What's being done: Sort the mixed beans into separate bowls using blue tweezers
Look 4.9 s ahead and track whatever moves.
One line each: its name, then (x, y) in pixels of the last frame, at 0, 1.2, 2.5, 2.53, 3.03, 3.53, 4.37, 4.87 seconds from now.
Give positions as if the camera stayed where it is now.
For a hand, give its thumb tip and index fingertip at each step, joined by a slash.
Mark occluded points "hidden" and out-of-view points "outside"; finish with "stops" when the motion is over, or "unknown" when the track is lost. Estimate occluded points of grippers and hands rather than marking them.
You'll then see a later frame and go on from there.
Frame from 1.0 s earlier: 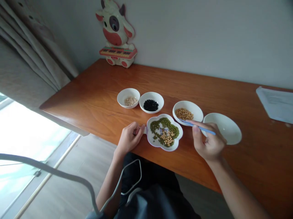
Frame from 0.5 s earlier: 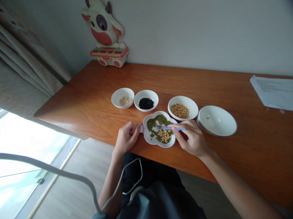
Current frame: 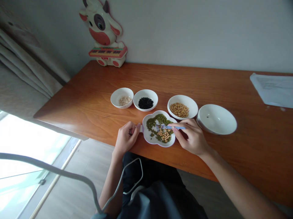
blue tweezers: (173, 127) (201, 119) (177, 127) (180, 126) (191, 124) (174, 127) (171, 125) (176, 125)
right hand: (174, 130)/(169, 126) (198, 120)/(194, 111) (177, 129)/(171, 125) (180, 128)/(175, 123) (188, 124)/(184, 120) (177, 129)/(173, 127) (173, 129)/(168, 124) (176, 127)/(171, 122)

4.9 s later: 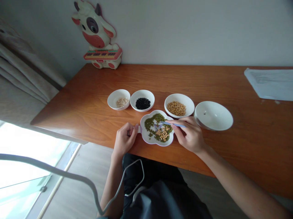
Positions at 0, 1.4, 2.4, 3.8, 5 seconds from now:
blue tweezers: (173, 124) (161, 120) (161, 120) (179, 129) (183, 125)
right hand: (173, 126)/(168, 122) (161, 122)/(156, 119) (161, 123)/(158, 120) (180, 130)/(174, 128) (183, 128)/(177, 124)

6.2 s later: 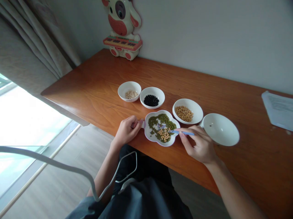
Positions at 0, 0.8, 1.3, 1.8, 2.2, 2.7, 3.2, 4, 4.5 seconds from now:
blue tweezers: (181, 132) (202, 127) (184, 132) (185, 132) (205, 127) (183, 131) (186, 131) (183, 131) (182, 131)
right hand: (181, 135)/(177, 130) (198, 129)/(195, 122) (184, 134)/(180, 131) (186, 134)/(181, 130) (199, 129)/(197, 121) (182, 134)/(178, 130) (186, 133)/(182, 129) (182, 133)/(178, 129) (182, 133)/(178, 129)

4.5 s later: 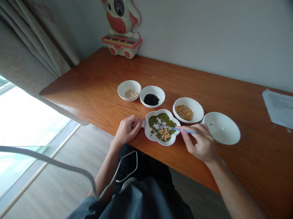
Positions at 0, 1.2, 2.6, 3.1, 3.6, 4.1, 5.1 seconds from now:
blue tweezers: (183, 130) (179, 129) (179, 129) (180, 129) (178, 129) stops

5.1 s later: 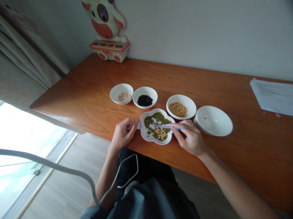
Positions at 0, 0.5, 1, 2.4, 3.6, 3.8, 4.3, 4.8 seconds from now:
blue tweezers: (171, 127) (198, 118) (181, 130) (184, 139) (206, 131) (198, 128) (183, 142) (183, 140)
left hand: (136, 122)/(128, 130) (137, 122)/(128, 130) (144, 116)/(140, 119) (146, 122)/(146, 121) (144, 124)/(142, 127) stops
right hand: (173, 129)/(167, 126) (195, 120)/(193, 112) (180, 131)/(175, 127) (183, 139)/(176, 137) (196, 128)/(193, 122) (194, 129)/(190, 122) (181, 142)/(174, 139) (181, 141)/(174, 138)

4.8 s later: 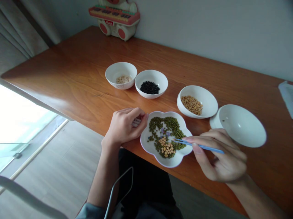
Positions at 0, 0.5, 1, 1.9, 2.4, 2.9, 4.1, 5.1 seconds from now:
blue tweezers: (199, 146) (222, 148) (202, 145) (189, 147) (187, 146) (187, 145) (223, 145) (191, 143)
right hand: (194, 146)/(188, 141) (209, 143)/(210, 136) (196, 142)/(194, 136) (186, 146)/(180, 142) (184, 145)/(177, 141) (185, 145)/(177, 140) (210, 136)/(213, 127) (189, 142)/(182, 136)

